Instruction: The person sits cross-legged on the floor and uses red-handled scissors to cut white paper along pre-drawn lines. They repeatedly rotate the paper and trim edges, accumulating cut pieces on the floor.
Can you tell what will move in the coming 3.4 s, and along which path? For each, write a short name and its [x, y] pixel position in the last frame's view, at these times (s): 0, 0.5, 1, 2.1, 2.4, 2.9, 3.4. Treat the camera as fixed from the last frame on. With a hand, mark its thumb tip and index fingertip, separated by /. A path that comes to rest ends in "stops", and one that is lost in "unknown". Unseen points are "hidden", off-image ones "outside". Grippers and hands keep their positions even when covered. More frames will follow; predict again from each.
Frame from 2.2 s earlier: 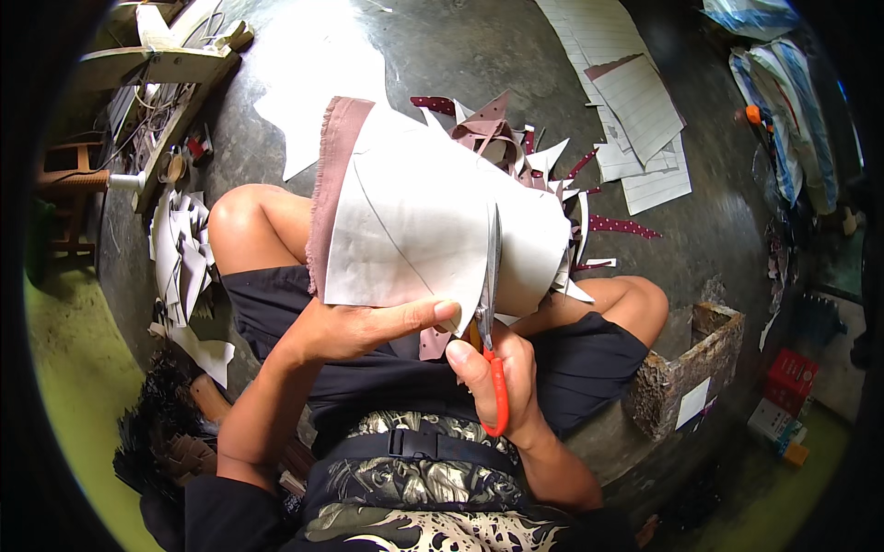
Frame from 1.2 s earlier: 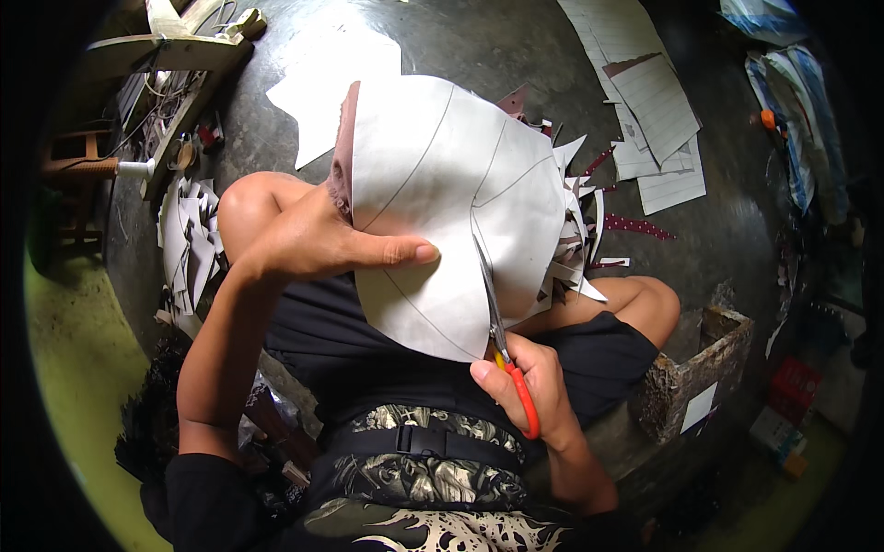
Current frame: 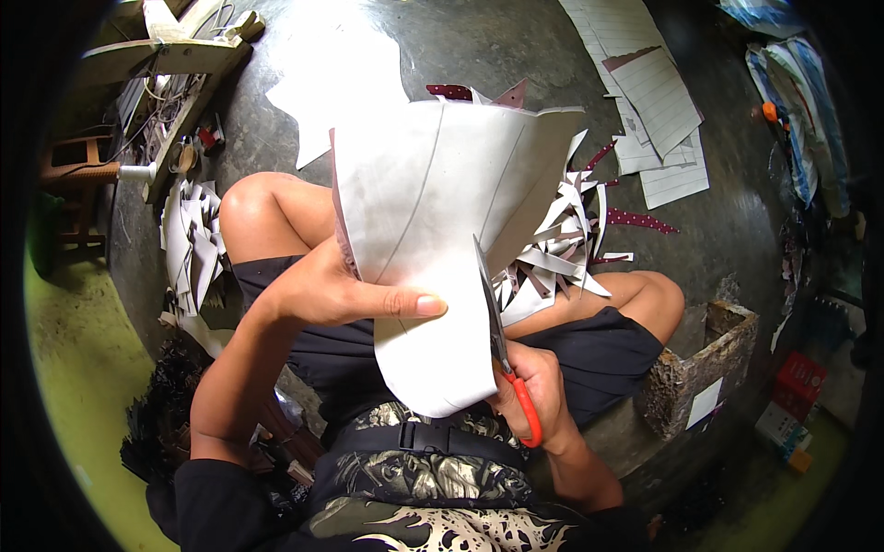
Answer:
red-handled scissors: [503, 356] [498, 364] [494, 360] [491, 361] [489, 346] [468, 341] [453, 324]
white pattern piece with pink fabric edge: [435, 235] [440, 243] [441, 249] [450, 251] [450, 252] [405, 255] [398, 225]
left hand: [439, 311]/[442, 245] [449, 339]/[455, 283] [420, 270]/[411, 181] [438, 281]/[467, 187] [441, 300]/[469, 195] [408, 242]/[440, 149] [404, 246]/[435, 154]
right hand: [467, 376]/[483, 377] [453, 374]/[472, 375] [464, 375]/[476, 373] [463, 371]/[485, 376] [449, 362]/[473, 363] [432, 363]/[454, 355] [413, 343]/[444, 339]

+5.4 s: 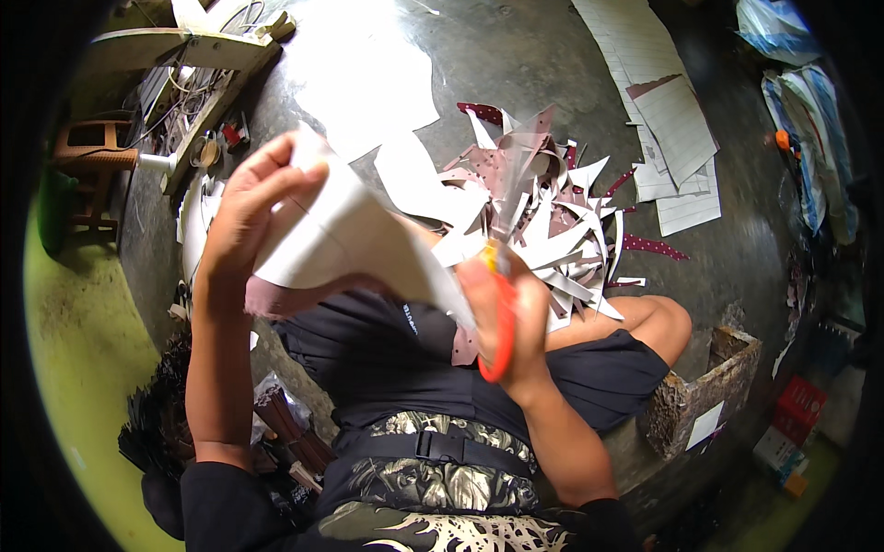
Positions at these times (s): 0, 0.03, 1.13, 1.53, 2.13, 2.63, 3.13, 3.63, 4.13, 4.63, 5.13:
red-handled scissors: [500, 262] [524, 269] [522, 366] [519, 357] [517, 356] [521, 356] [522, 387] [522, 408] [519, 419] [526, 349] [525, 354]
white pattern piece with pink fabric edge: [338, 237] [342, 228] [506, 197] [510, 213] [508, 213] [504, 233] [478, 205] [467, 227] [471, 224] [482, 192] [491, 211]
left hand: [323, 172]/[342, 143] [304, 167]/[327, 139] [492, 245]/[499, 207] [495, 251]/[505, 207] [493, 257]/[498, 219] [504, 288]/[509, 247] [496, 265]/[498, 232] [500, 285]/[504, 243] [510, 273]/[507, 234] [499, 247]/[500, 223] [496, 271]/[494, 242]
right hand: [463, 262]/[468, 293] [477, 272]/[478, 300] [495, 378]/[510, 383] [486, 364]/[509, 372] [485, 367]/[510, 380] [487, 357]/[496, 363] [489, 364]/[496, 354] [489, 376]/[495, 368] [500, 351]/[496, 328] [495, 357]/[499, 363] [495, 364]/[513, 386]

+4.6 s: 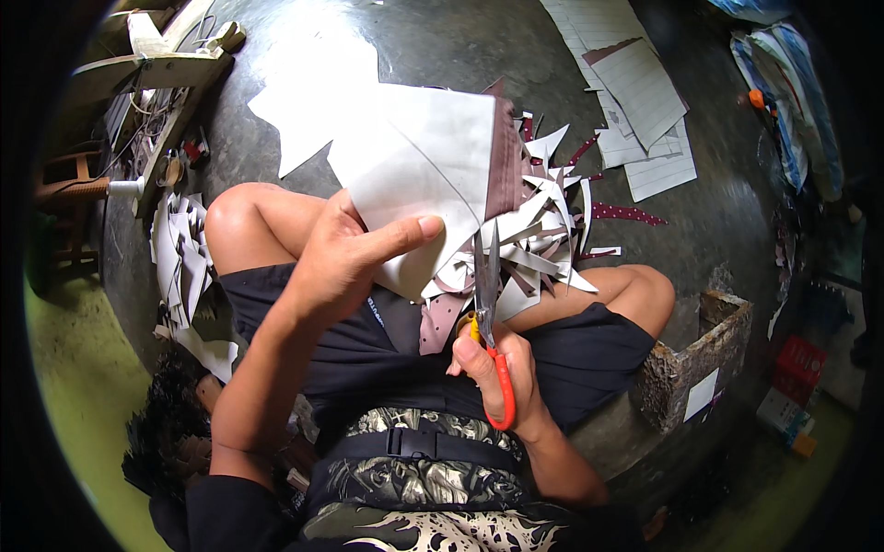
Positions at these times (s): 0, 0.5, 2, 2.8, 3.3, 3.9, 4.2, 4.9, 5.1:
red-handled scissors: [488, 331] [488, 337] [514, 324] [570, 301] [546, 302] [538, 317] [534, 314] [583, 264] [573, 278]
white pattern piece with pink fabric edge: [425, 172] [438, 191] [470, 301] [379, 280] [152, 250] hidden hidden hidden hidden
small curved white pattern piece: [347, 156] [347, 156] [347, 156] [347, 156] [347, 156] [378, 186] [375, 186] [449, 229] [454, 206]
left hand: [436, 225]/[439, 201] [436, 251]/[436, 221] [495, 275]/[504, 194] [372, 248]/[370, 175] [136, 206]/[125, 199] [359, 175]/[391, 156] [350, 183]/[362, 159] [460, 273]/[469, 240] [458, 253]/[464, 228]
right hand: [453, 343]/[462, 348] [456, 350]/[481, 371] [487, 331]/[489, 324] [567, 292]/[540, 320] [538, 291]/[520, 321] [521, 306]/[509, 333] [513, 306]/[504, 331] [500, 271]/[532, 267] [538, 280]/[528, 286]

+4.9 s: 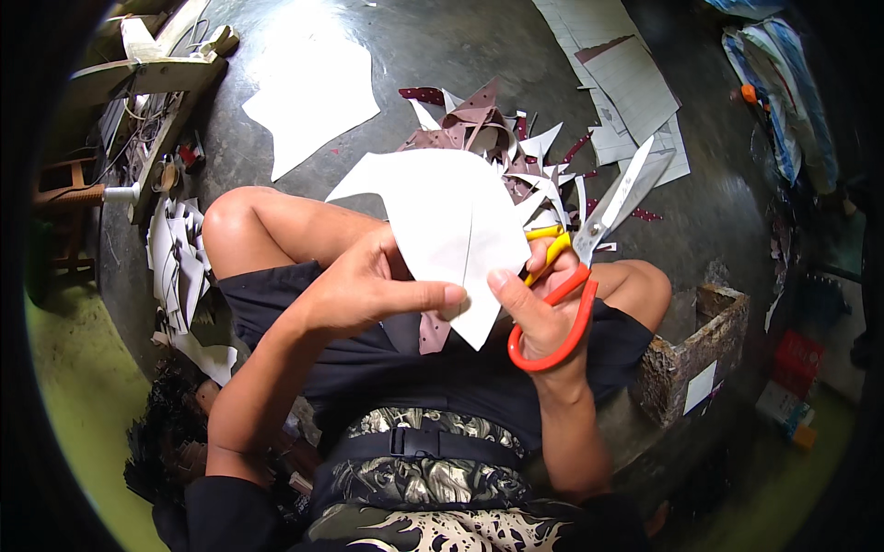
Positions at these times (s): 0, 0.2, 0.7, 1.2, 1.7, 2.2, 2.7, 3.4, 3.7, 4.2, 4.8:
red-handled scissors: [580, 259] [571, 274] [480, 321] [480, 320] [481, 314] [481, 312] [485, 308] [484, 330] [479, 337] [484, 341] [486, 342]
small curved white pattern piece: [449, 228] [455, 204] [444, 176] [439, 172] [444, 191] [434, 206] [430, 218] [408, 198] [413, 206] [423, 206] [435, 225]
left hand: [460, 271]/[467, 238] [457, 251]/[462, 227] [457, 226]/[459, 208] [451, 216]/[455, 192] [460, 245]/[459, 215] [465, 253]/[464, 222] [462, 236]/[465, 216] [436, 246]/[437, 215] [437, 260]/[444, 218] [435, 254]/[441, 214] [447, 273]/[452, 233]
right hand: [499, 268]/[530, 263] [537, 276]/[526, 283] [449, 329]/[457, 331] [452, 332]/[465, 344] [449, 326]/[453, 329] [451, 321]/[455, 323] [456, 320]/[477, 336] [458, 341]/[475, 352] [452, 351]/[473, 362] [456, 353]/[481, 375] [450, 347]/[462, 352]

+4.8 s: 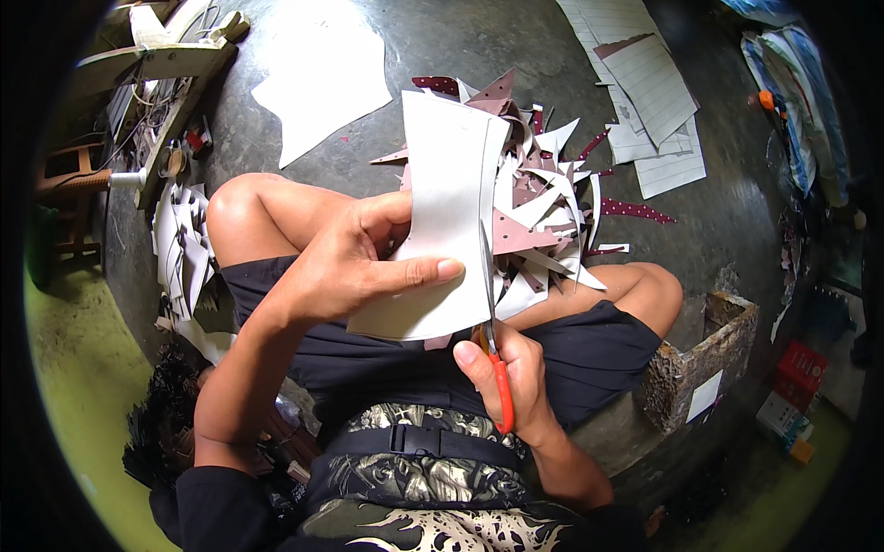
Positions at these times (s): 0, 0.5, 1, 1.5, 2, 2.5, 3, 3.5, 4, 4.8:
red-handled scissors: [493, 342] [494, 361] [501, 379] [496, 399] [496, 403] [564, 303] [547, 305] [534, 321] [498, 273] [786, 299]
small curved white pattern piece: [445, 221] [443, 226] [456, 253] [460, 280] [477, 299] [195, 254] [165, 241] hidden hidden hidden
large white sheet with drawn lines: [320, 86] [320, 86] [320, 86] [320, 86] [320, 86] [320, 86] [320, 86] [324, 78] [313, 79] [709, 226]
left hand: [456, 271]/[462, 229] [452, 236]/[456, 198] [470, 267]/[474, 227] [468, 246]/[470, 223] [487, 265]/[491, 239] [177, 224]/[175, 179] [161, 194]/[150, 192] [323, 122]/[284, 127] [314, 98]/[326, 99] [468, 536]/[547, 468]
right hand: [456, 346]/[468, 351] [454, 350]/[468, 348] [467, 349]/[471, 335] [467, 343]/[469, 315] [469, 329]/[468, 320] [545, 294]/[535, 316] [528, 300]/[522, 323] [507, 316]/[505, 330] [451, 272]/[464, 269] [742, 265]/[758, 258]

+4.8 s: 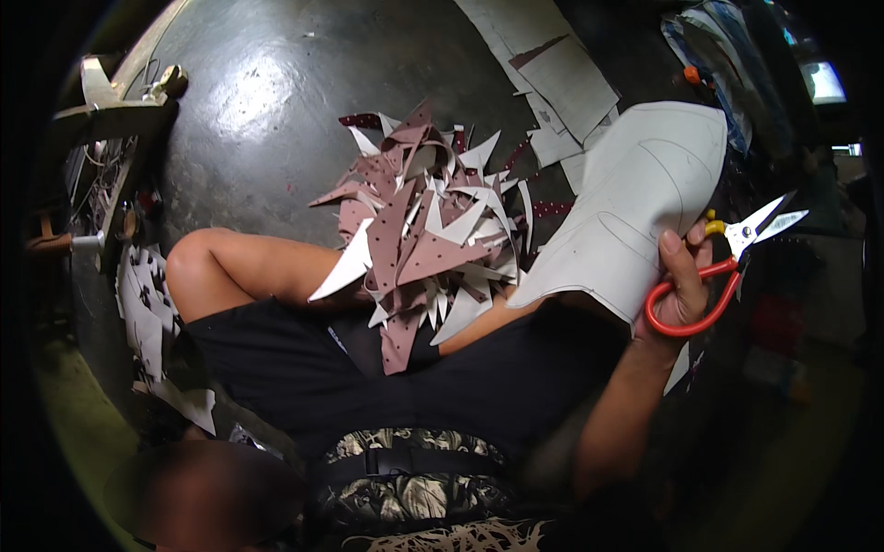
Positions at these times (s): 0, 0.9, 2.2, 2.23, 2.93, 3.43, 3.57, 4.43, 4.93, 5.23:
red-handled scissors: [725, 255] [725, 252] [544, 297] [534, 315] [455, 363] stops
large white sheet with drawn lines: [635, 207] [582, 255] [382, 201] [379, 193] [354, 179] [349, 192] [350, 192] [365, 206] [371, 211] [371, 215]
left hand: [431, 523]/[486, 449] outside [315, 247]/[318, 229] [309, 241]/[310, 225] [276, 229]/[272, 213] [284, 232]/[276, 224] [286, 236]/[275, 230] [296, 257]/[290, 241] [300, 264]/[293, 248] [300, 270]/[293, 249]
right hand: [671, 235]/[688, 225] [664, 279]/[680, 237] [517, 286]/[523, 286] [508, 324]/[511, 323] [425, 384]/[460, 387] [425, 390]/[470, 400] [428, 390]/[475, 402] [433, 386]/[455, 404] [431, 384]/[452, 399] [428, 385]/[460, 399]

